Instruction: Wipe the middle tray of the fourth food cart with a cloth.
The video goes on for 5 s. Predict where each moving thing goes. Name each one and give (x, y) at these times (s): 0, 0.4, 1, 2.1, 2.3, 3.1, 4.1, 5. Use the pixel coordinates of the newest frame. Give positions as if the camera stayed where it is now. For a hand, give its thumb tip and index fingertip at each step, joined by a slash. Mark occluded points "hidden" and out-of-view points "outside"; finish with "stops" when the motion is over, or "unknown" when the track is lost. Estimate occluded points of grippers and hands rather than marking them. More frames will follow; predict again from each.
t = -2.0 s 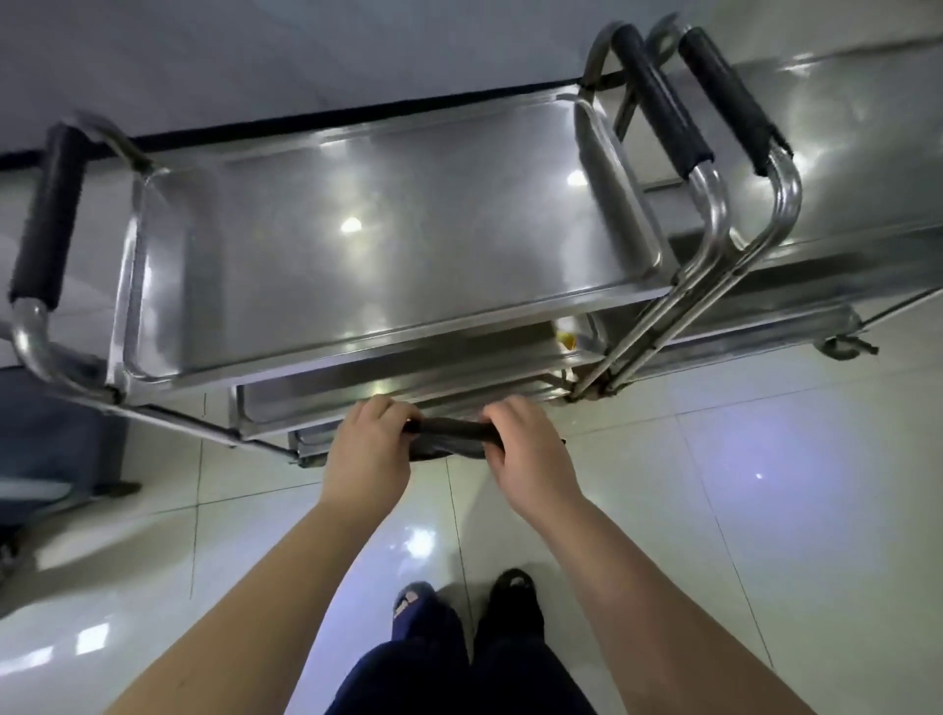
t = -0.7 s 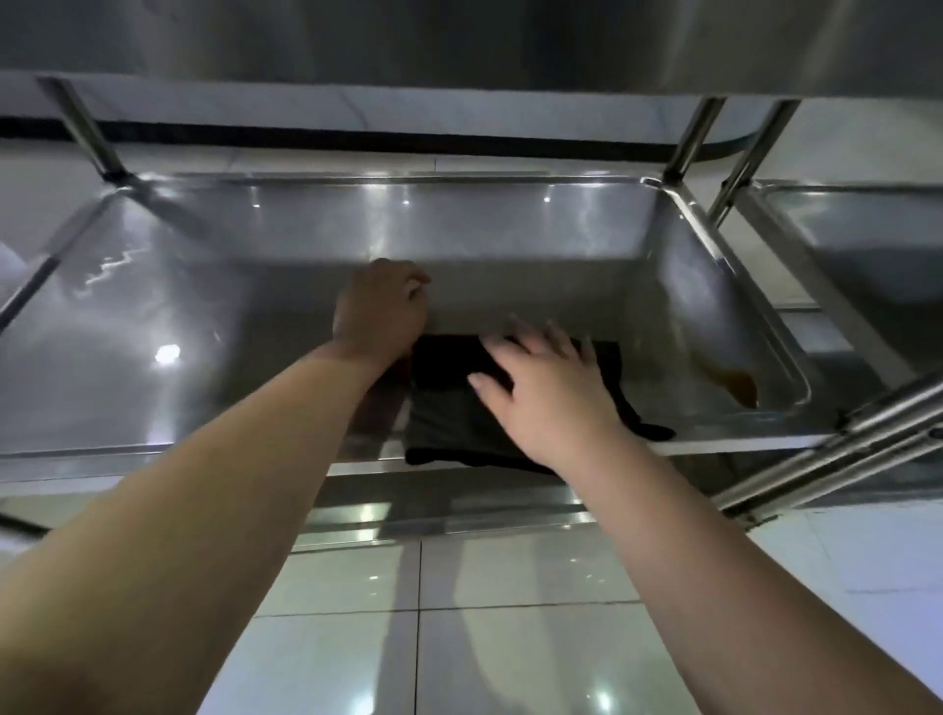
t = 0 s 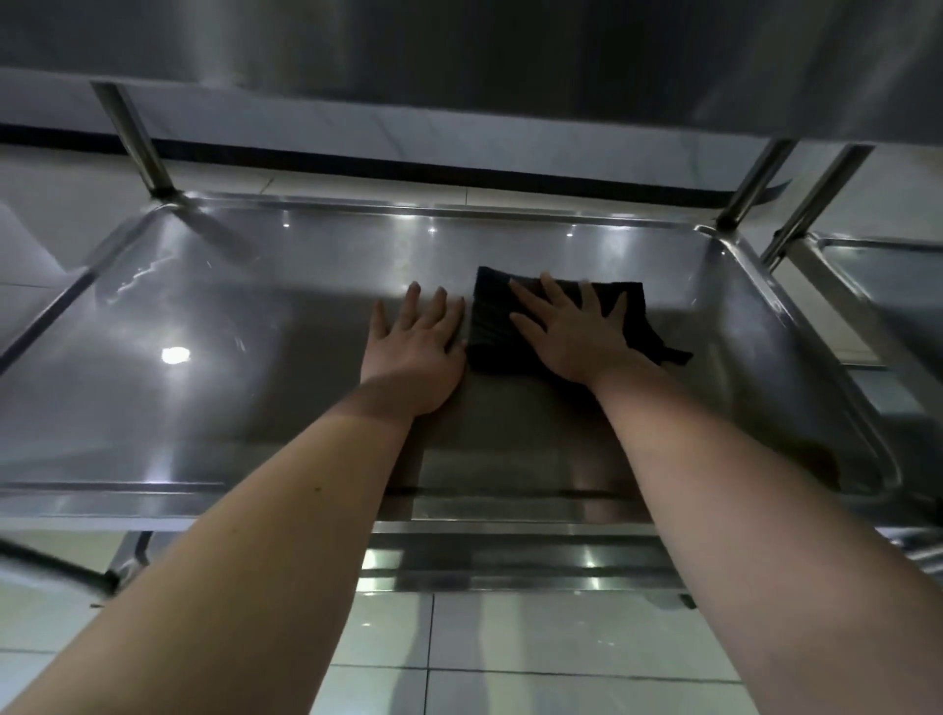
black cloth: (557, 323) (590, 434) (757, 441) (723, 327) (751, 382) (772, 385) (790, 448) (574, 428)
left hand: (460, 333)/(456, 288) (475, 333)/(482, 293) (528, 359)/(516, 318) (626, 371)/(627, 332) (627, 373)/(627, 333) (624, 374)/(623, 335) (492, 361)/(488, 323) (460, 353)/(476, 321)
right hand: (514, 315)/(513, 278) (532, 448)/(525, 377) (696, 437)/(698, 379) (666, 323)/(677, 290) (692, 384)/(702, 341) (719, 390)/(722, 344) (720, 446)/(737, 393) (502, 442)/(523, 378)

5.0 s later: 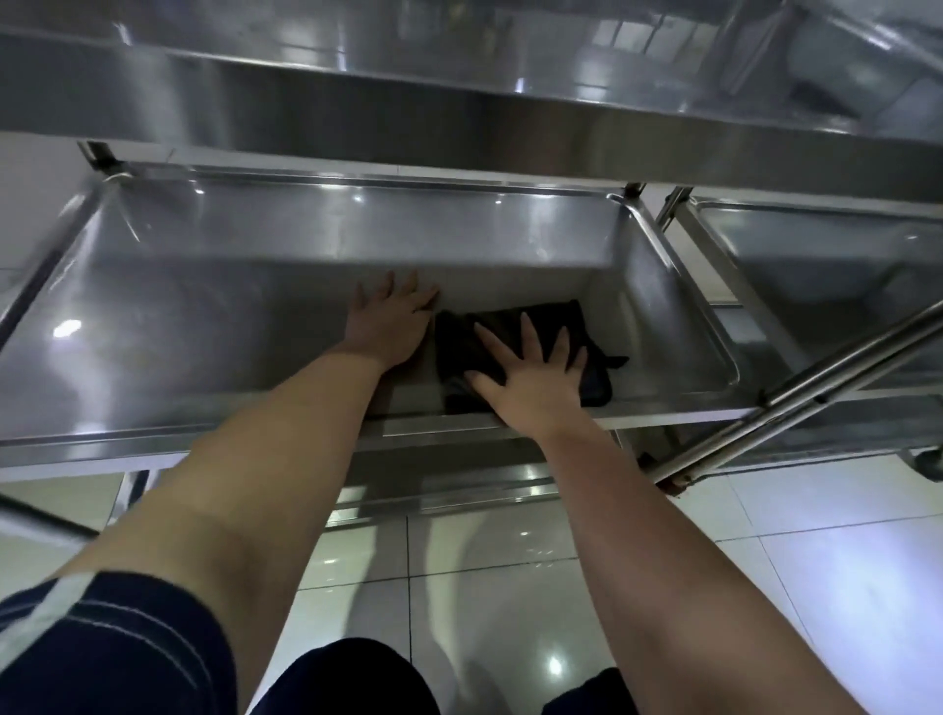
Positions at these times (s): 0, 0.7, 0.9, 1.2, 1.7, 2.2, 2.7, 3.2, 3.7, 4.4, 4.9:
black cloth: (519, 358) (391, 366) (369, 366) (386, 363) (237, 349) (233, 376) (166, 385) (70, 358) (64, 418) (281, 381) (312, 370)
left hand: (424, 309)/(434, 282) (292, 313)/(309, 283) (282, 298)/(302, 280) (398, 336)/(404, 297) (310, 345)/(291, 297) (329, 386)/(310, 334) (270, 390)/(249, 336) (175, 363)/(154, 306) (186, 426)/(145, 355) (374, 398)/(344, 334) (256, 334)/(253, 306)
right hand: (467, 372)/(478, 325) (326, 383)/(350, 328) (301, 380)/(329, 326) (431, 340)/(439, 301) (448, 364)/(453, 327) (444, 367)/(449, 329) (305, 353)/(304, 319) (287, 369)/(301, 323) (285, 372)/(299, 328) (398, 333)/(397, 314) (316, 349)/(329, 308)

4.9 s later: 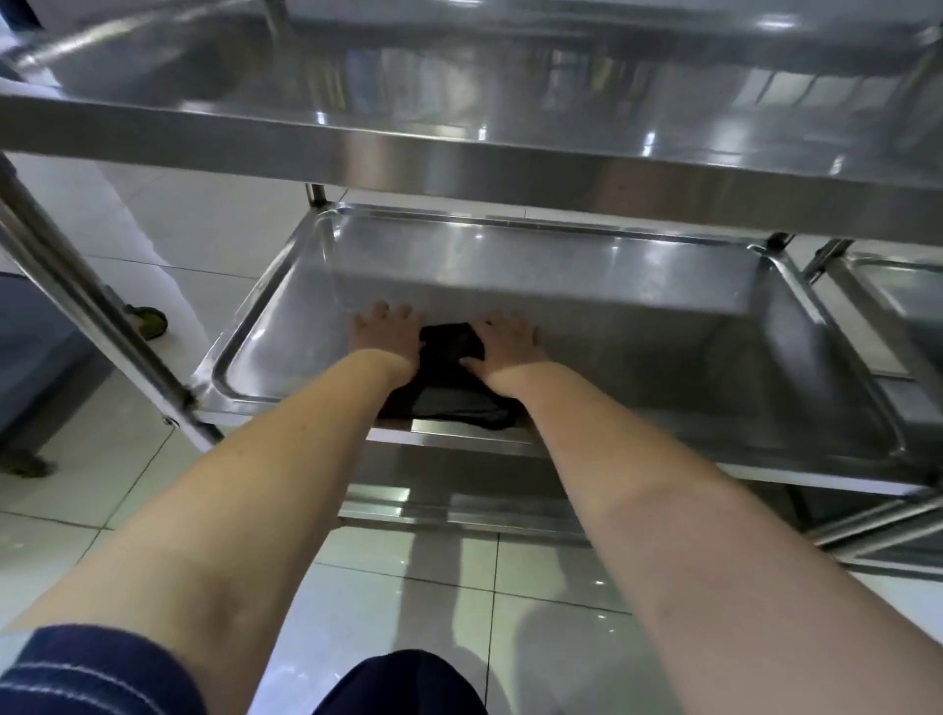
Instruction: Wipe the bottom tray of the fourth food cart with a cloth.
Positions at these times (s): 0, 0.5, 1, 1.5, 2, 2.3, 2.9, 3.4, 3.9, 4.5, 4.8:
black cloth: (454, 373) (513, 350) (766, 539) (661, 599) (658, 510) (640, 471) (642, 503) (609, 428) (628, 454) (688, 511) (667, 504)
left hand: (418, 336)/(417, 314) (485, 291)/(482, 287) (721, 489)/(716, 468) (605, 558)/(624, 552) (556, 463)/(556, 437) (556, 470)/(557, 443) (558, 468)/(559, 441) (559, 469)/(557, 441) (553, 467)/(554, 438) (493, 465)/(497, 442) (483, 472)/(483, 444)
right hand: (462, 355)/(474, 323) (539, 335)/(542, 315) (800, 545)/(829, 512) (685, 600)/(689, 585) (617, 513)/(626, 479) (596, 472)/(605, 442) (607, 515)/(606, 484) (570, 430)/(579, 400) (585, 458)/(594, 427) (655, 521)/(662, 486) (617, 501)/(640, 470)

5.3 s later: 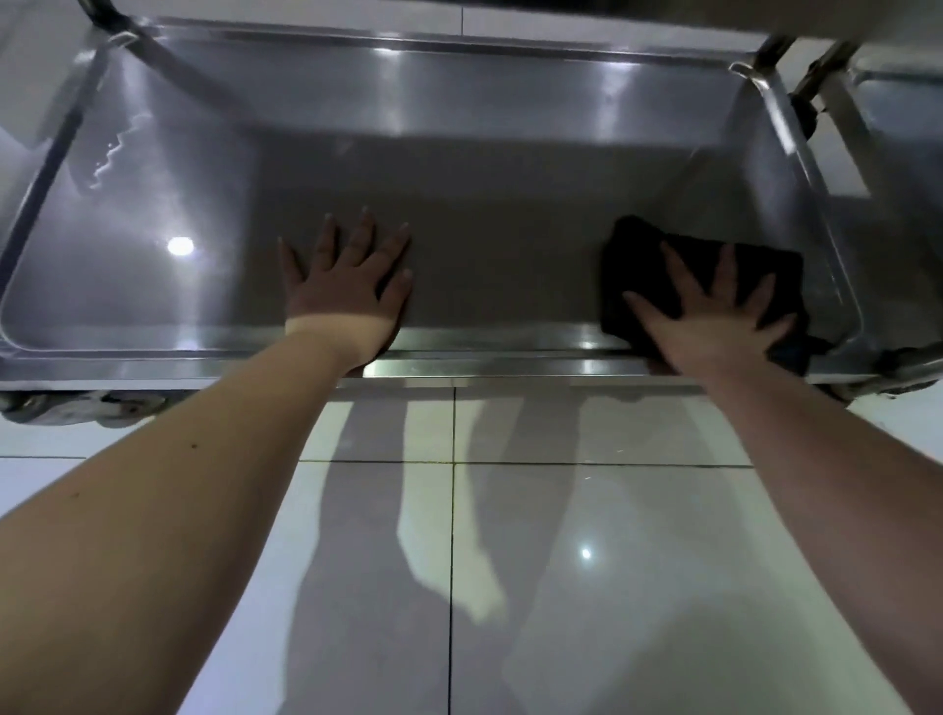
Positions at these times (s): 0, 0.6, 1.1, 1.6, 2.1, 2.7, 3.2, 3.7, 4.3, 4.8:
black cloth: (704, 296) (592, 223) (457, 311) (427, 290) (374, 237) (297, 289) (302, 206) (195, 291) (260, 238) (87, 288)
left hand: (403, 269)/(404, 222) (406, 273)/(371, 215) (351, 243)/(342, 197) (488, 286)/(461, 223) (436, 249)/(418, 190) (364, 309)/(339, 230) (372, 231)/(344, 160) (265, 319)/(238, 235) (341, 242)/(312, 182) (180, 309)/(143, 234)
right hand: (622, 296)/(662, 250) (521, 236)/(549, 188) (363, 331)/(392, 265) (556, 293)/(562, 253) (521, 304)/(534, 253) (436, 269)/(438, 229) (441, 272)/(446, 233) (401, 294)/(398, 245) (370, 283)/(377, 253) (371, 285)/(370, 238)

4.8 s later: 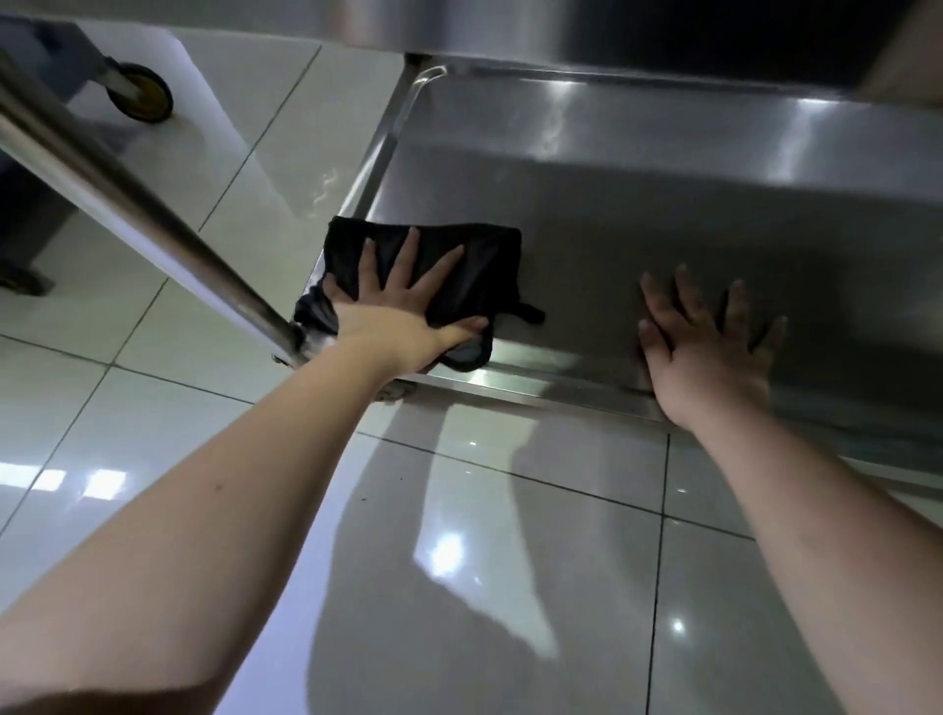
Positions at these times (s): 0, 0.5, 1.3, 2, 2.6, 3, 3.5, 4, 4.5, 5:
black cloth: (413, 290) (511, 232) (499, 311) (719, 327) outside (933, 368) outside (825, 384) outside hidden
left hand: (483, 320)/(456, 249) (591, 255)/(553, 190) (588, 352)/(537, 259) (587, 270)/(594, 212) (716, 308)/(695, 248) (685, 297)/(690, 249) (686, 297)/(689, 251) (817, 333)/(807, 284) outside unknown
right hand: (645, 322)/(649, 276) (646, 319)/(650, 274) (747, 329)/(746, 286) (633, 324)/(644, 267) (881, 359)/(922, 293) (837, 375)/(866, 308) outside (883, 358)/(891, 317) outside unknown

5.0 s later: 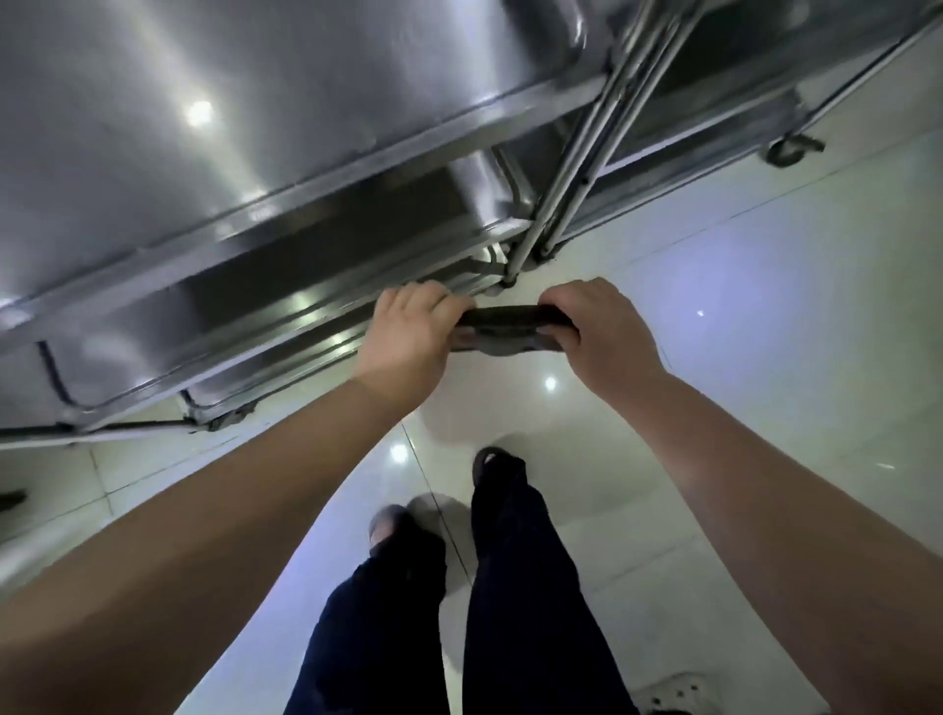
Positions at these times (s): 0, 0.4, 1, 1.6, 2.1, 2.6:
black cloth: (507, 327) hidden hidden hidden hidden outside

